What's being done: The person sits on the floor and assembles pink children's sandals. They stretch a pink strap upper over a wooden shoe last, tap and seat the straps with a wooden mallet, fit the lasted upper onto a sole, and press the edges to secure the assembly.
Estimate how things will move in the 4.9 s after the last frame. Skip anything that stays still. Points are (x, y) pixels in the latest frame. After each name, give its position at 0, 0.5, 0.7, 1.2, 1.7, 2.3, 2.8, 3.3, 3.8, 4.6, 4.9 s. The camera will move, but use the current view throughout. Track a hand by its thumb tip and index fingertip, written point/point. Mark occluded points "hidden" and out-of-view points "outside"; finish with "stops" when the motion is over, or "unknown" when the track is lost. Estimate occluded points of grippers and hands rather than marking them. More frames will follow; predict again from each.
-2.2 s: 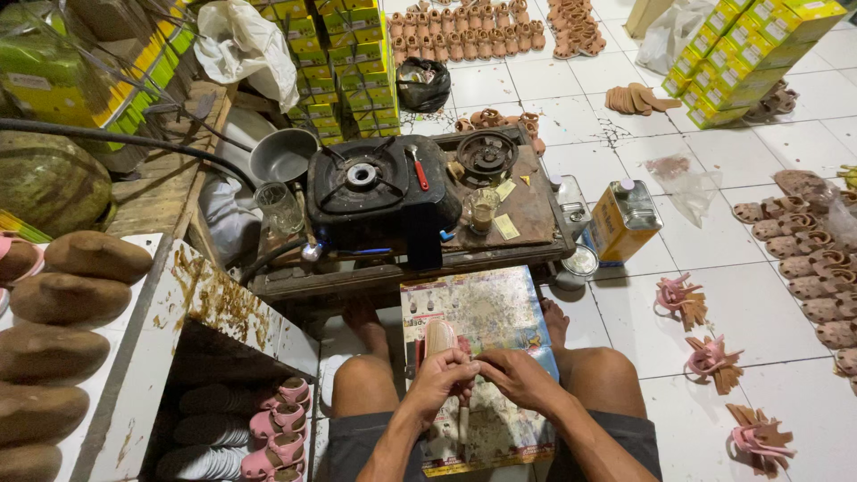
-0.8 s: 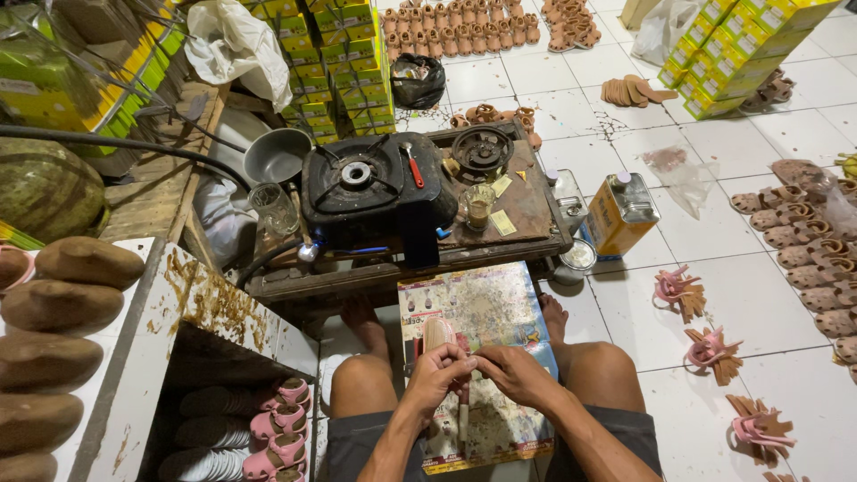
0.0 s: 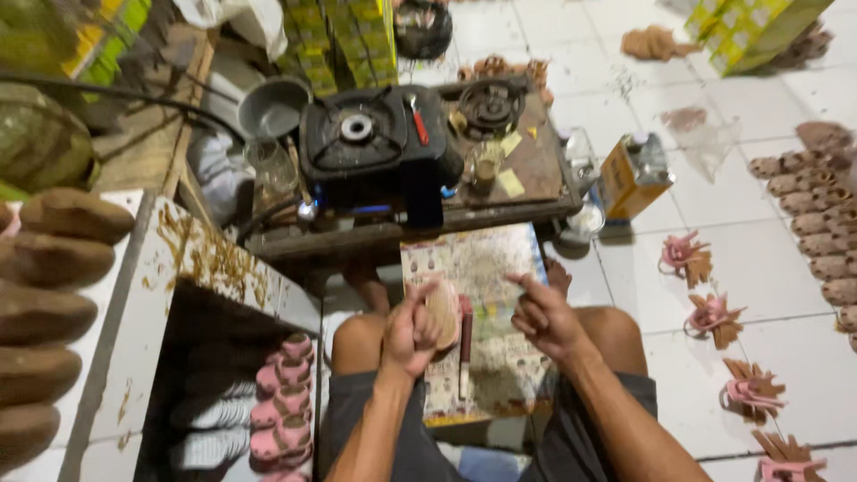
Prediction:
wooden shoe last: hidden hidden hidden hidden hidden hidden hidden outside (530, 343) (538, 344) (497, 343)
wooden shoe last: hidden hidden hidden hidden hidden hidden hidden outside (500, 328) stops
pink sandal sole: (442, 313) (442, 313) (442, 313) (442, 313) (442, 313) (442, 313) (442, 313) (442, 313) (442, 313) (433, 314) (455, 349)
left hand: (412, 291)/(439, 288) (408, 286)/(441, 284) (448, 281)/(441, 266) (448, 299)/(417, 264) (438, 381)/(437, 372) outside unknown
right hand: (527, 278)/(505, 279) (536, 276)/(515, 278) (539, 275)/(521, 277) (514, 281)/(506, 283) (334, 350)/(318, 329) (295, 432)/(283, 429) (310, 440)/(295, 436) (398, 434)/(387, 435) (525, 339)/(527, 333) (557, 350)/(537, 336) (509, 378)/(514, 341)

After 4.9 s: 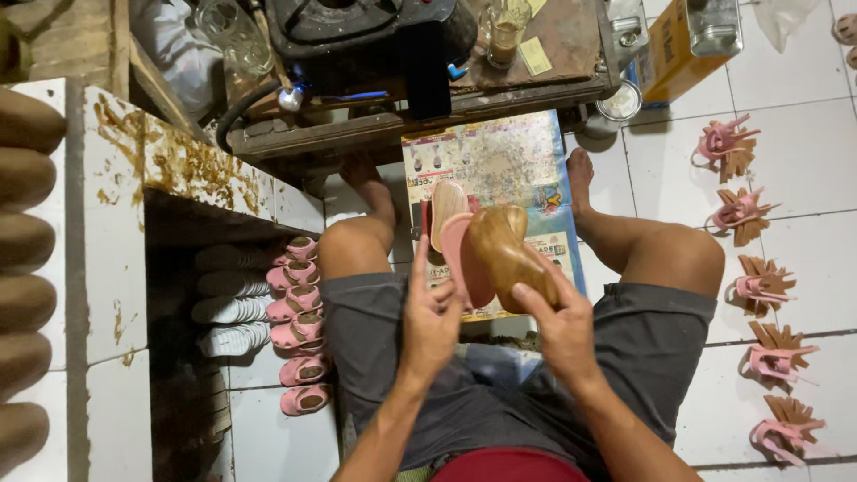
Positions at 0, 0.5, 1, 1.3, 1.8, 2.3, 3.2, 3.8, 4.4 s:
wooden shoe last: (509, 254) (511, 282) (516, 281) (522, 313) (578, 394) (582, 362) (588, 289) (804, 387) (787, 389)
pink sandal sole: (462, 257) (484, 257) (496, 250) (529, 294) (582, 337) (579, 311) (575, 238) (776, 391) (744, 392)
pink strap upper: (783, 438) (783, 438) (783, 438) (783, 438) (783, 438) (783, 438) (783, 438) (783, 438) (801, 435)
pink strap upper: (791, 423) (791, 423) (791, 423) (791, 423) (791, 423) (791, 423) (791, 423) (791, 423) (812, 418)
left hand: (464, 288)/(438, 250) (543, 334)/(477, 238) (547, 333)/(484, 229) (528, 364)/(498, 251) (580, 481)/(581, 333) (594, 446)/(567, 298) (615, 351)/(553, 234) (753, 414)/(719, 325) (754, 415)/(693, 334)
right hand: (519, 289)/(526, 250) (518, 330)/(550, 280) (535, 327)/(556, 283) (565, 303)/(531, 269) (624, 355)/(558, 335) (618, 334)/(573, 308) (584, 336)/(618, 303) (746, 376)/(774, 383) (822, 409)/(824, 417)

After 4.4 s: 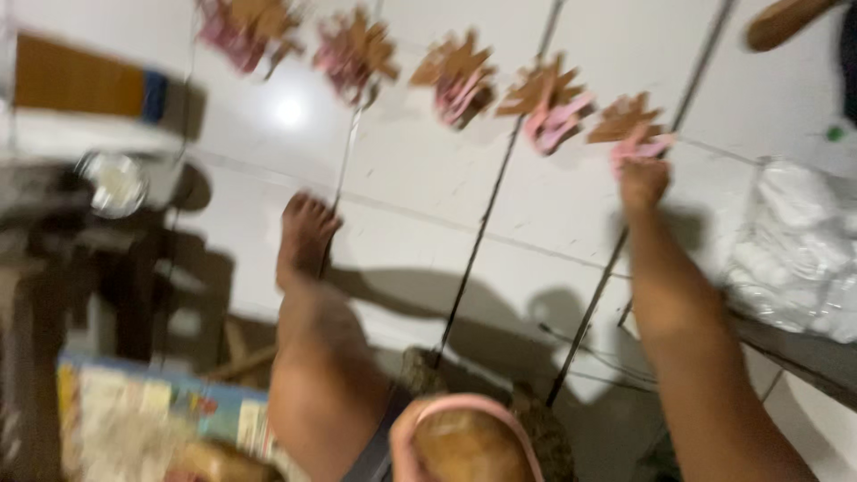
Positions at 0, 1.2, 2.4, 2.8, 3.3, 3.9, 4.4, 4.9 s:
wooden shoe last: (469, 453) outside outside outside outside outside outside outside
pink sandal sole: (479, 415) outside hidden outside hidden hidden hidden hidden
pink strap upper: (639, 145) (85, 458) (138, 365) outside outside outside outside outside
pink strap upper: (627, 123) outside stops
left hand: outside/(417, 349) outside outside outside outside outside outside outside
right hand: (618, 123)/(630, 119) (138, 456)/(122, 422) (193, 372)/(189, 367) outside outside outside outside outside

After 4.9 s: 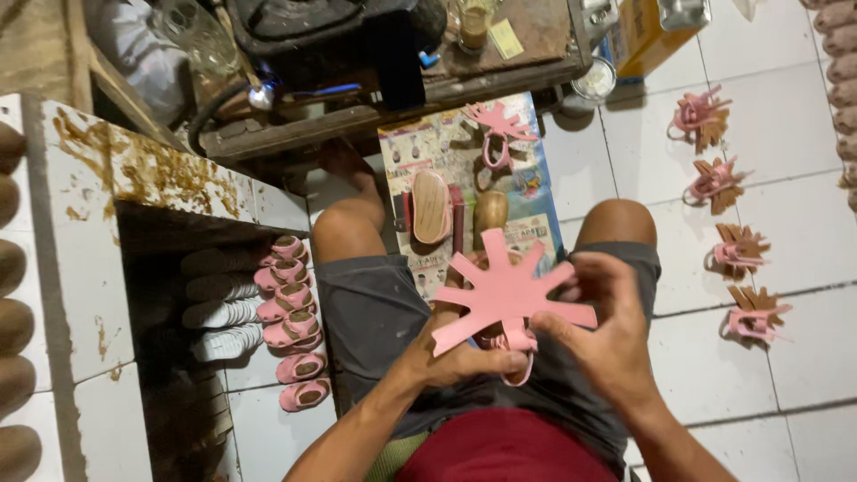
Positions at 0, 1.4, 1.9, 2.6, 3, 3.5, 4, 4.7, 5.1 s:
wooden shoe last: (498, 319) (488, 439) (500, 447) (503, 450) (501, 451) (501, 444) (484, 456) (461, 452) (471, 460)
pink strap upper: (506, 291) (492, 421) (496, 412) (495, 414) (496, 412) (494, 412) (476, 432) (444, 429) (452, 436)
left hand: (516, 361)/(534, 282) outside/(491, 383) (489, 437)/(482, 395) (490, 444)/(481, 391) (490, 442)/(487, 391) (483, 437)/(484, 389) (468, 452)/(462, 396) (434, 447)/(424, 385) (444, 455)/(442, 390)
right hand: (536, 320)/(576, 270) (505, 436)/(494, 402) (511, 432)/(498, 409) (505, 430)/(497, 407) (507, 431)/(494, 403) (507, 433)/(492, 403) (511, 444)/(501, 415) (512, 428)/(504, 437) (507, 434)/(499, 443)

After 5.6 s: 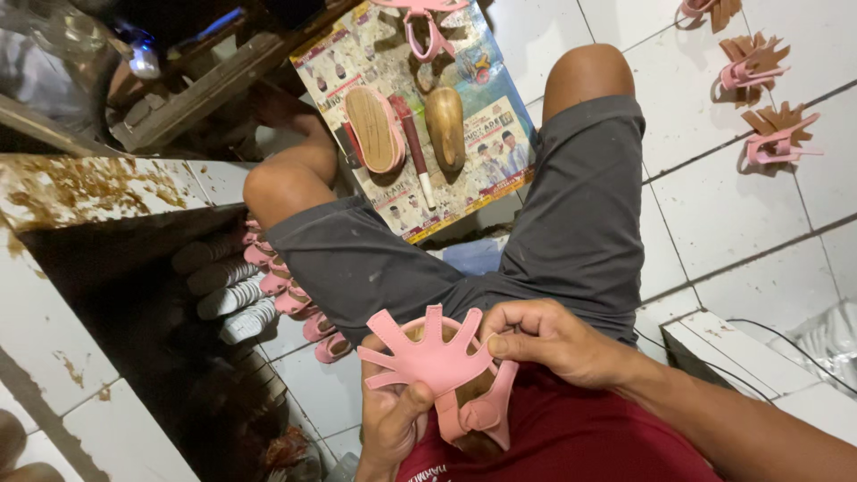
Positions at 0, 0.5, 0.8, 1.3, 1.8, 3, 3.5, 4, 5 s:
wooden shoe last: (457, 383) (457, 384) (456, 387) (452, 399) (482, 376) (509, 345) (474, 338) (527, 361) (505, 370)
pink strap upper: (437, 363) (436, 363) (435, 368) (435, 388) (470, 352) (511, 310) (464, 306) (537, 330) (502, 361)
left hand: (419, 390)/(407, 330) (420, 388)/(409, 330) (420, 394)/(409, 335) (424, 415)/(421, 347) (473, 375)/(454, 324) (466, 321)/(476, 314) (437, 317)/(444, 306) (480, 333)/(488, 334) (470, 392)/(456, 306)
right hand: (494, 343)/(492, 354) (498, 343)/(491, 351) (490, 349)/(486, 360) (488, 370)/(476, 365) (520, 365)/(468, 276) (515, 308)/(484, 273) (481, 311)/(456, 275) (562, 323)/(523, 289) (523, 375)/(492, 288)

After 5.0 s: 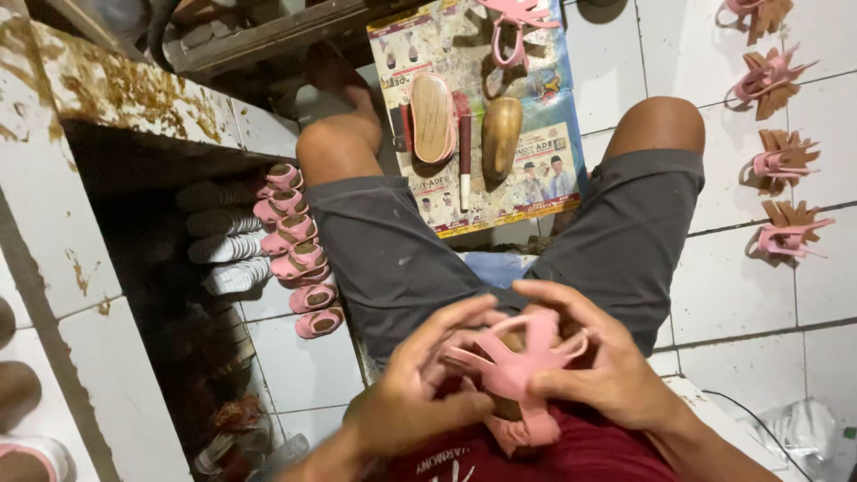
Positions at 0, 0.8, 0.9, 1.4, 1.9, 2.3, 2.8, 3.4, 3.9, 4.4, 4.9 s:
wooden shoe last: (520, 382) (505, 394) (507, 395) (507, 397) (514, 409) (513, 414) (489, 389) (488, 404) (496, 430) (499, 404) (524, 443)
pink sandal sole: hidden (520, 334) (523, 335) (523, 335) (525, 367) (516, 369) (479, 328) (473, 345) (502, 386) (501, 342) (559, 421)
pink strap upper: (522, 371) (513, 375) (516, 373) (510, 377) (519, 401) (520, 403) (482, 370) (484, 388) (494, 428) (502, 383) (526, 448)
left hand: (490, 394)/(488, 306) (501, 380)/(497, 338) (506, 381)/(495, 337) (498, 382)/(490, 333) (514, 415)/(508, 363) (513, 414)/(503, 364) (463, 366)/(460, 324) (459, 392)/(471, 351) (485, 433)/(485, 374) (487, 384)/(491, 342) (522, 453)/(530, 401)
right hand: (538, 390)/(523, 298) (501, 315)/(512, 326) (504, 314)/(516, 323) (527, 329)/(518, 298) (555, 372)/(528, 353) (544, 386)/(520, 359) (516, 331)/(507, 329) (507, 344)/(508, 358) (525, 383)/(419, 328) (530, 332)/(527, 339) (549, 399)/(469, 327)

